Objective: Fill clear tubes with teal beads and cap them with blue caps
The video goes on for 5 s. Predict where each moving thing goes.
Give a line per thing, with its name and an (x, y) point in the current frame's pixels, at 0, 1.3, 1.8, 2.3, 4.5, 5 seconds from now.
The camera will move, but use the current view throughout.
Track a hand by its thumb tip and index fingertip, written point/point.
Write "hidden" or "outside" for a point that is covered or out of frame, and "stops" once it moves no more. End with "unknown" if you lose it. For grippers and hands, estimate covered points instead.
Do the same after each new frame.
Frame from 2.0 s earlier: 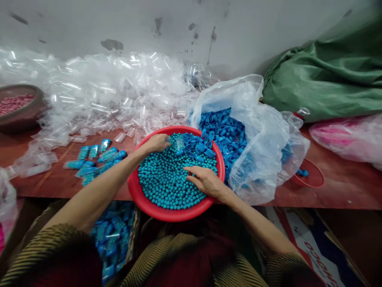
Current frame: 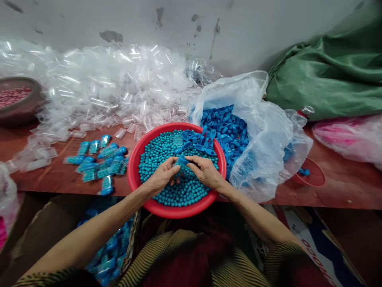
clear tube for teal beads: (177, 167) (179, 166) (180, 172) (177, 171) hidden (122, 181)
clear tube for teal beads: (178, 140) (178, 140) (178, 140) (178, 140) hidden (170, 147)
left hand: (184, 166)/(183, 162) (186, 165)/(184, 155) (190, 169)/(187, 166) (184, 167)/(182, 160) (173, 145)/(181, 143) (168, 152)/(172, 146)
right hand: (187, 164)/(182, 159) (180, 175)/(179, 154) (176, 188)/(179, 162) (178, 181)/(182, 151) (183, 164)/(184, 165) (180, 165)/(184, 155)

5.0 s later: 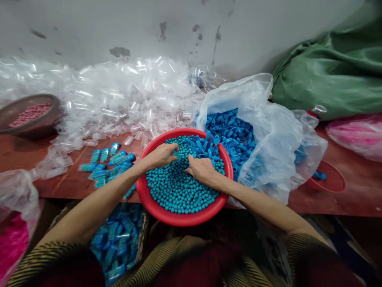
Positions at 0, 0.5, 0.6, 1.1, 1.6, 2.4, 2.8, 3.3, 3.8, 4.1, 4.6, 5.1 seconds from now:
clear tube for teal beads: (177, 153) (185, 167) (185, 169) (178, 173) (190, 170) (187, 170) (191, 163) (188, 168) (187, 174) (187, 176) (187, 176) (188, 173)
blue cap: hidden (192, 163) (191, 162) hidden hidden (198, 162) (200, 157) (193, 163) (190, 167) (190, 169) (190, 169) (190, 166)
left hand: (175, 158)/(178, 152) (186, 176)/(186, 168) (187, 178)/(187, 165) (183, 179)/(183, 167) (194, 173)/(195, 174) (193, 173)/(189, 173) (198, 165)/(196, 164) (195, 167)/(192, 157) (195, 170)/(191, 162) (194, 170)/(191, 164) (193, 172)/(191, 165) (194, 172)/(192, 158)
right hand: (187, 171)/(190, 160) (200, 167)/(195, 162) (195, 168)/(194, 162) (194, 163)/(192, 157) (203, 165)/(200, 163) (199, 160)/(194, 160) (203, 158)/(199, 157) (197, 165)/(188, 163) (196, 169)/(187, 166) (196, 171)/(186, 169) (197, 173)/(191, 166) (184, 187)/(186, 156)

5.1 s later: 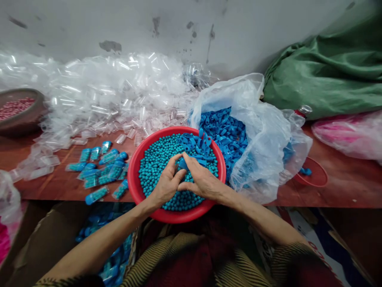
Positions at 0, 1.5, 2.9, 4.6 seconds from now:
bunch of filled blue-capped tubes: (100, 166) (97, 172) (96, 168) (87, 227)
left hand: (187, 169)/(186, 156) (115, 170)/(106, 161) (91, 154)/(86, 146) (84, 200)/(92, 187)
right hand: (177, 184)/(180, 153) (185, 181)/(181, 165) (137, 181)/(123, 168) (116, 192)/(116, 184)

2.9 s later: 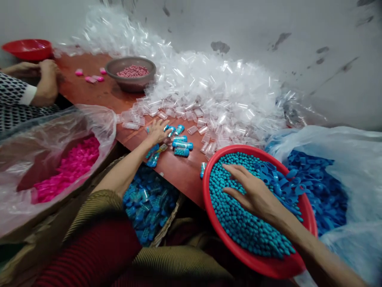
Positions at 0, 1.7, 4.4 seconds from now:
bunch of filled blue-capped tubes: (167, 142) (144, 185) hidden
left hand: (171, 129)/(169, 120) (151, 163)/(158, 155) (252, 122)/(251, 122)
right hand: (225, 186)/(219, 167) (175, 172)/(176, 165) (263, 129)/(259, 130)

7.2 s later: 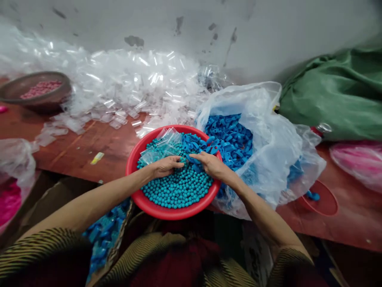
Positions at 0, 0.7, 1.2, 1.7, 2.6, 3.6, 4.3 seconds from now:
clear tube for teal beads: (180, 163) (174, 163) (172, 168) (169, 174) (167, 170) (169, 171) (168, 176)
blue cap: (192, 159) (186, 161) (177, 165) (173, 169) (178, 159) (176, 167) (172, 172)
left hand: (187, 167)/(186, 164) (178, 168)/(180, 163) (176, 172)/(180, 161) (174, 174)/(179, 164) (174, 173)/(173, 167) (173, 174)/(171, 168) (171, 178)/(176, 163)
right hand: (202, 161)/(189, 158) (188, 163)/(187, 164) (178, 163)/(180, 163) (176, 171)/(178, 169) (184, 166)/(179, 163) (178, 168)/(176, 168) (175, 175)/(183, 183)

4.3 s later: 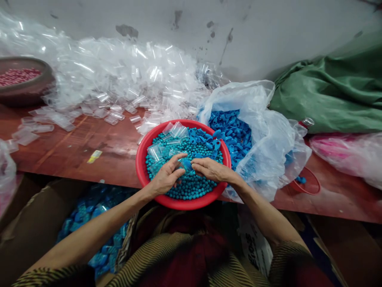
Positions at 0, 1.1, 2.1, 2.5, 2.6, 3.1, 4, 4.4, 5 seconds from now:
clear tube for teal beads: (181, 168) (183, 166) (182, 167) (182, 166) (182, 167) (183, 170) (176, 170) (129, 152) (131, 150)
blue cap: (186, 163) (188, 161) (185, 163) (185, 161) (185, 162) (185, 163) (177, 164) (135, 150) (136, 146)
left hand: (186, 170)/(188, 155) (188, 166)/(190, 159) (189, 168)/(189, 158) (188, 167)/(189, 157) (187, 166)/(188, 157) (191, 166)/(189, 160) (181, 166)/(183, 161) (133, 146)/(132, 138) (188, 161)/(186, 157)
right hand: (191, 165)/(198, 173) (193, 162)/(190, 153) (187, 170)/(185, 161) (188, 166)/(187, 162) (181, 177)/(184, 158) (176, 179)/(184, 155) (172, 185)/(175, 157) (203, 158)/(199, 153) (199, 156)/(198, 155)

